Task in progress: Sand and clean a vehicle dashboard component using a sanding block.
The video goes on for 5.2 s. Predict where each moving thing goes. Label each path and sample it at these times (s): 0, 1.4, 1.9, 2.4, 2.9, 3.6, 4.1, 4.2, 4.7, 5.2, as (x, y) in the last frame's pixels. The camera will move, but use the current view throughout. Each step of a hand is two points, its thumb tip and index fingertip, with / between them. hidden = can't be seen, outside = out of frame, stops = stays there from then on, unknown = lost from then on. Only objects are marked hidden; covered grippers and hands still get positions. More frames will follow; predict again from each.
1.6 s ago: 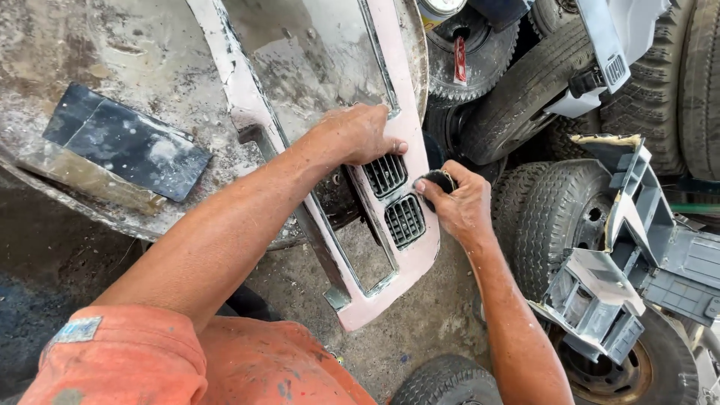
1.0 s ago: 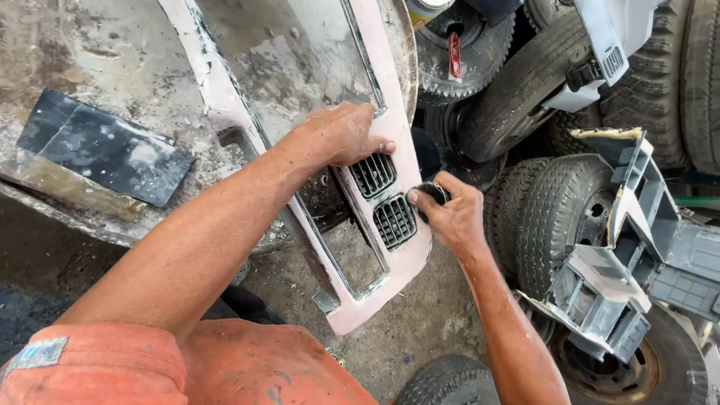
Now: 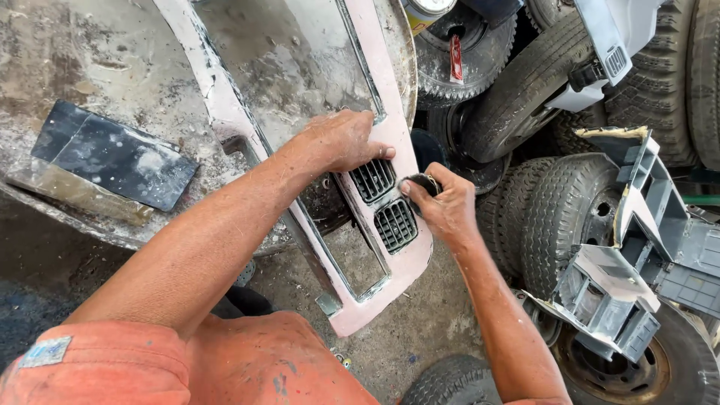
black sanding block: (423, 186) (436, 181) (436, 238) (435, 230) (423, 217) (424, 212) (440, 233) (433, 205) (437, 225) (438, 222)
right hand: (402, 183)/(418, 192) (403, 204)/(419, 199) (421, 226)/(435, 242) (420, 218)/(433, 238) (412, 206)/(424, 220) (410, 210)/(422, 223) (419, 217)/(429, 228) (417, 208)/(430, 223) (415, 218)/(428, 230) (417, 210)/(432, 222)

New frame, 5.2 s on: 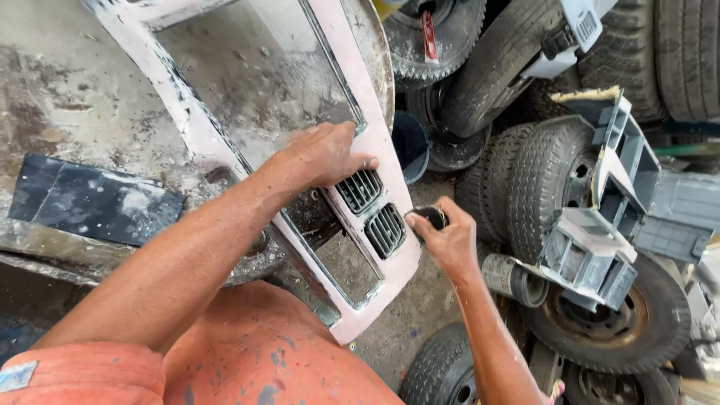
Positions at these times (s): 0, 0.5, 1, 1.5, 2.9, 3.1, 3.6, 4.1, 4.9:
black sanding block: (430, 217) (421, 206) (426, 198) (434, 225) (427, 178) (415, 152) (430, 198) (414, 168) (422, 168)
pale pink dashboard panel with air vents: (374, 136) (374, 135) (377, 143) (374, 139) (377, 140) (378, 145) (382, 150) (379, 142) (376, 139)
right hand: (408, 209)/(423, 218) (398, 203)/(412, 210) (405, 202)/(417, 210) (411, 222)/(425, 231) (402, 175)/(413, 184) (399, 165)/(410, 172) (403, 186)/(412, 185) (392, 172)/(408, 174) (403, 177)/(416, 185)

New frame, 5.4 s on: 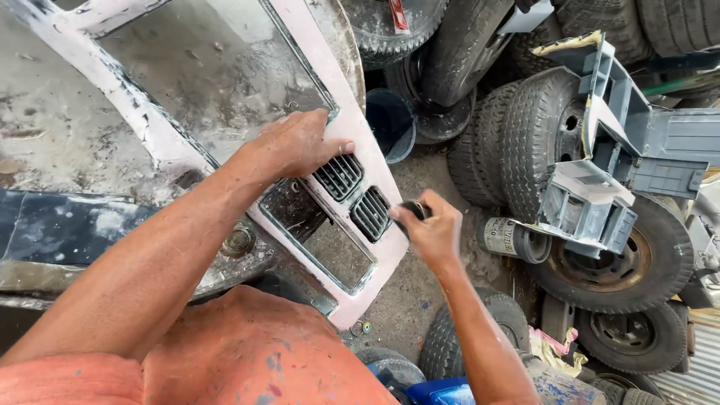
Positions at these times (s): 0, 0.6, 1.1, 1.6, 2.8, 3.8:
black sanding block: (414, 210) (408, 207) (393, 212) (402, 212) (403, 255) (416, 223)
right hand: (396, 214)/(413, 219) (393, 202)/(415, 214) (388, 210)/(395, 201) (384, 214)/(400, 219) (393, 234)/(402, 244) (397, 217)/(417, 234)

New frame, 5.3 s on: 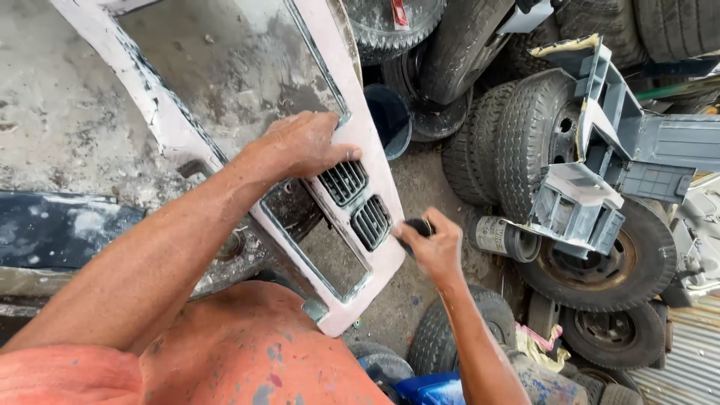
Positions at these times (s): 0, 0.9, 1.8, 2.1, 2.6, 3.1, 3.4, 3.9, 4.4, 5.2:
black sanding block: (417, 228) (418, 243) (417, 241) (420, 235) (409, 227) (407, 215) (429, 251) (393, 291) (385, 277) (383, 286)
pale pink dashboard panel with air vents: (357, 125) (352, 121) (352, 117) (352, 118) (355, 117) (352, 124) (354, 117) (344, 117) (346, 122) (360, 122)
left hand: (357, 152)/(333, 135) (354, 147)/(331, 132) (355, 148)/(330, 129) (355, 148)/(331, 131) (355, 149)/(333, 130) (353, 151)/(328, 131) (349, 147)/(325, 125) (346, 142)/(324, 122) (348, 148)/(326, 126) (354, 152)/(335, 123)
right hand: (394, 223)/(410, 231) (398, 237)/(414, 252) (403, 229)/(416, 251) (401, 225)/(419, 239) (392, 218)/(409, 228) (389, 209)/(407, 218) (404, 241)/(418, 255) (379, 275)/(394, 289) (359, 267)/(380, 273) (358, 282)/(376, 280)

